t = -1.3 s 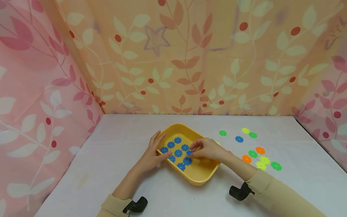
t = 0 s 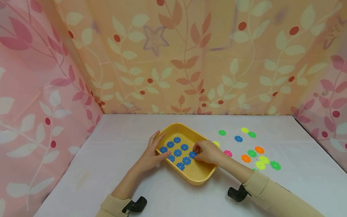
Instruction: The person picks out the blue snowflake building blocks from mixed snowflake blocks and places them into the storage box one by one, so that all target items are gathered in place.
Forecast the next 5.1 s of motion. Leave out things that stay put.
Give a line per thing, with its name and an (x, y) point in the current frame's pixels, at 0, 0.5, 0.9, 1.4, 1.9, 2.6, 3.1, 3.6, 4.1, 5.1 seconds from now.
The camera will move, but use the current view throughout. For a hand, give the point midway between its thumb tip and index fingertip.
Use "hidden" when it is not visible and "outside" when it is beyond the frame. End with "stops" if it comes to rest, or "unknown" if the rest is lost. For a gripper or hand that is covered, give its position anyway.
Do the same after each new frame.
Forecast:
blue snowflake block: (239, 139) (239, 139) (239, 139) (239, 139) (239, 139) (239, 139) (238, 139) (237, 140) (235, 144) (232, 143)
right hand: (193, 156) (195, 147) (219, 136) (239, 133) (241, 139) (241, 141) (241, 141) (240, 142) (235, 144) (232, 144)

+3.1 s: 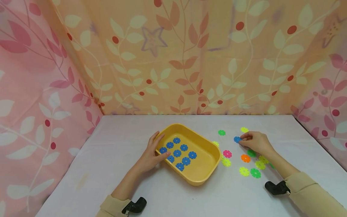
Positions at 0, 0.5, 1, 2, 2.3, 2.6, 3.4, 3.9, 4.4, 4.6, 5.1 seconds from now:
blue snowflake block: (237, 139) (236, 140) (234, 144) (231, 143) (231, 143) (230, 144) (227, 139) (210, 140) (193, 167) (192, 173) (193, 172)
right hand: (240, 141) (239, 142) (234, 144) (232, 144) (231, 144) (231, 145) (228, 140) (212, 141) (194, 168) (192, 174) (193, 174)

